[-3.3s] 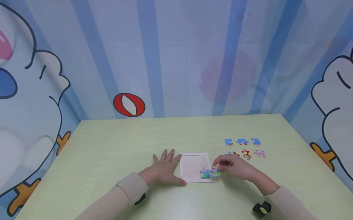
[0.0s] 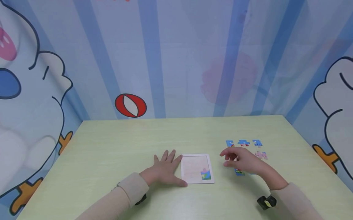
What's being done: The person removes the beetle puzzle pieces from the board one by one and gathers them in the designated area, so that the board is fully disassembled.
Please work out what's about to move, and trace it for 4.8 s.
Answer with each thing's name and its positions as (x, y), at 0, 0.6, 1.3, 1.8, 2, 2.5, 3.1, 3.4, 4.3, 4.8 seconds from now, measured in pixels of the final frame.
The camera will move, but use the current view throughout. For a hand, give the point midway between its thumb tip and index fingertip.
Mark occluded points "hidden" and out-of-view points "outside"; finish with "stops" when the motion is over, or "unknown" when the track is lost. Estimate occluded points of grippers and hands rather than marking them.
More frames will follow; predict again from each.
blue and green corner puzzle piece: (206, 175) (206, 175) (206, 175) (206, 175) (206, 175) (206, 175) (206, 175) (208, 174) (247, 169) (263, 167)
right hand: (218, 156) (202, 165) (200, 168) (201, 171) (201, 171) (201, 170) (202, 167) (205, 165) (239, 160) (253, 159)

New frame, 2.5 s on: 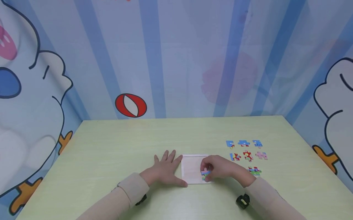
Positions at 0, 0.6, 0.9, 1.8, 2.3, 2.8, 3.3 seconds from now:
blue and green corner puzzle piece: (206, 175) (206, 175) (208, 174) (247, 170) (263, 167) (268, 169) hidden
right hand: (201, 170) (203, 167) (205, 165) (239, 161) (254, 159) (260, 160) unknown

